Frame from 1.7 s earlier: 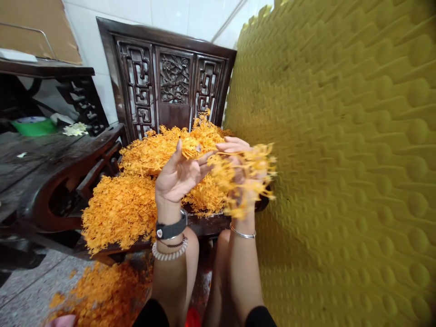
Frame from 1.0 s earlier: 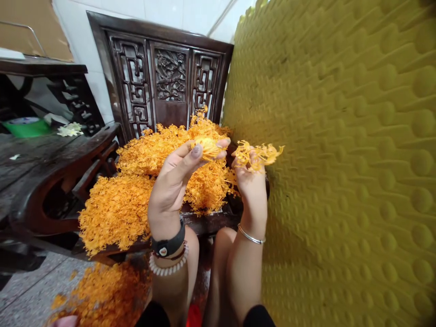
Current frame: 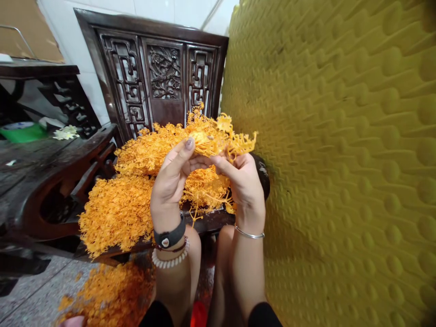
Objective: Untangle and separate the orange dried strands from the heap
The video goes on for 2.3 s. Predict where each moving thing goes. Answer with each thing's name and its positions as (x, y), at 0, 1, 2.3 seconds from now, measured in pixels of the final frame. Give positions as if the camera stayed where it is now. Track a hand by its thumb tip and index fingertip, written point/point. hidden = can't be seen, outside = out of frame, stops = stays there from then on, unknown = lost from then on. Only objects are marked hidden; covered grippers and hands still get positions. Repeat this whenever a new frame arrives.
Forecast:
orange branching sprig: (230, 159) (235, 172) (285, 191)
bunch of orange florets: (203, 143) (208, 152) (224, 160)
left hand: (193, 139)/(201, 145) (208, 144)/(206, 157) (228, 141)/(226, 171)

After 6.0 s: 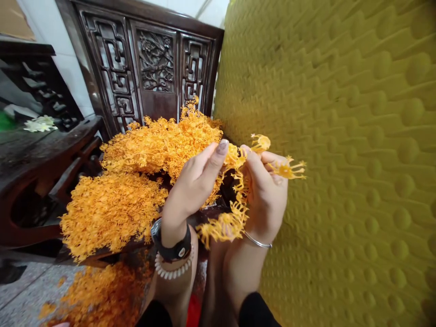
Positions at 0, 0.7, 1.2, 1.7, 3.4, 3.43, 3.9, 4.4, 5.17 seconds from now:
orange branching sprig: (245, 186) (290, 224) (308, 221) (262, 194) (288, 222) (287, 221) (266, 201) (260, 215) (246, 209)
bunch of orange florets: (228, 156) (268, 168) (272, 164) (235, 151) (269, 166) (246, 160) (203, 154) (209, 146) (210, 154)
left hand: (224, 154)/(229, 158) (295, 170)/(270, 182) (290, 160)/(291, 171) (251, 150)/(237, 163) (244, 149)/(256, 172) (237, 149)/(251, 172) (188, 147)/(200, 151) (213, 152)/(209, 163) (211, 150)/(204, 171)

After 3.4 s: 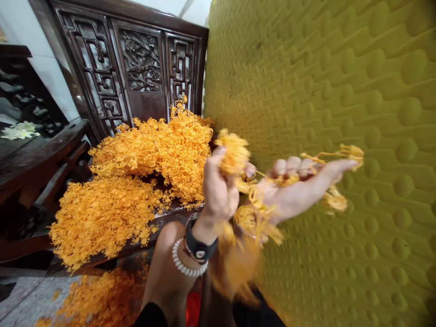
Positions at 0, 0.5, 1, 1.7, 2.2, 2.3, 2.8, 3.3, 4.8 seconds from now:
orange branching sprig: (270, 207) (250, 191) (245, 203) (233, 200) (224, 196) (218, 192) (257, 213) (250, 216) (211, 182)
bunch of orange florets: (232, 153) (190, 150) (196, 143) (198, 150) (196, 151) (196, 151) (213, 161) (209, 159) (196, 159)
left hand: (222, 144)/(237, 165) (175, 144)/(187, 148) (199, 148)/(197, 159) (197, 147)/(194, 168) (195, 152)/(188, 171) (202, 153)/(189, 170) (206, 152)/(213, 169) (203, 150)/(211, 168) (193, 155)/(184, 179)

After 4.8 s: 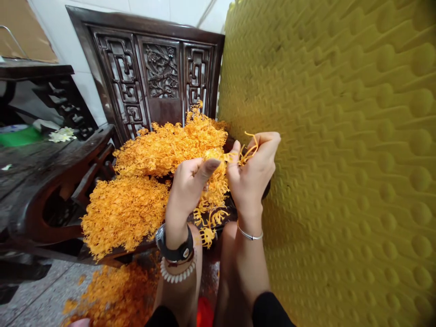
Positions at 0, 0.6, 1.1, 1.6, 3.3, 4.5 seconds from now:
orange branching sprig: (228, 186) (221, 196) (261, 236) (302, 182) hidden (287, 206)
bunch of orange florets: (214, 163) (215, 176) (252, 181) (199, 178) (195, 187) hidden
left hand: (212, 159)/(200, 183) (220, 169)/(218, 179) (254, 172)/(256, 180) (198, 149)/(208, 178) (170, 182)/(182, 166) (262, 159)/(252, 169)
right hand: (239, 144)/(245, 145) (227, 163)/(242, 172) unknown

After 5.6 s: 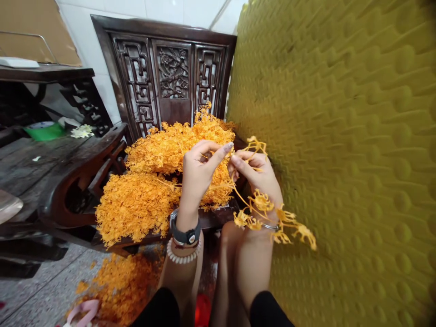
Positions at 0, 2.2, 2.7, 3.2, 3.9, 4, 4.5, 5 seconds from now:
orange branching sprig: (255, 195) (264, 192) (218, 141) (227, 150) (247, 147) (252, 147) (252, 146) (242, 150)
small bunch of orange florets: hidden hidden hidden hidden (217, 142) (218, 143) (229, 148) (224, 151)
left hand: (232, 146)/(228, 156) (250, 201)/(252, 201) (216, 155)/(216, 154) (226, 158)/(229, 156) (213, 141)/(217, 140) (216, 143)/(221, 141) (226, 150)/(229, 146) (234, 157)/(223, 151)

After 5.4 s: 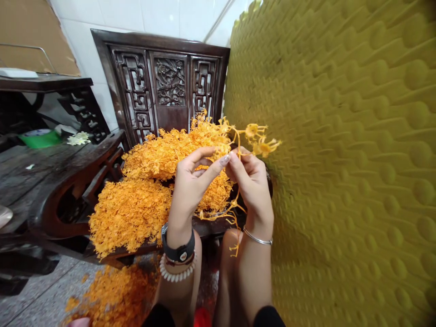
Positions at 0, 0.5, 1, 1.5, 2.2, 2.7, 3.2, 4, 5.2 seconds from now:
orange branching sprig: (238, 153) (244, 151) (234, 151) (256, 149) (267, 154) (271, 162) (261, 160) (263, 162) (254, 168)
small bunch of orange florets: (221, 154) (221, 160) (216, 155) (232, 154) (236, 164) (224, 151) (234, 154) (228, 154) (217, 151)
left hand: (228, 161)/(220, 154) (226, 169)/(218, 163) (227, 165)/(218, 164) (238, 156)/(234, 167) (215, 154)/(227, 165) (223, 150)/(223, 153) (225, 154)/(241, 159) (232, 160)/(230, 154) (218, 156)/(212, 153)
right hand: (230, 153)/(230, 164) (236, 154)/(237, 166) (226, 155)/(231, 172) (268, 149)/(250, 178) (298, 156)/(263, 185) (276, 158)/(266, 184) (252, 153)/(252, 172) (278, 148)/(267, 180) (262, 154)/(265, 186)

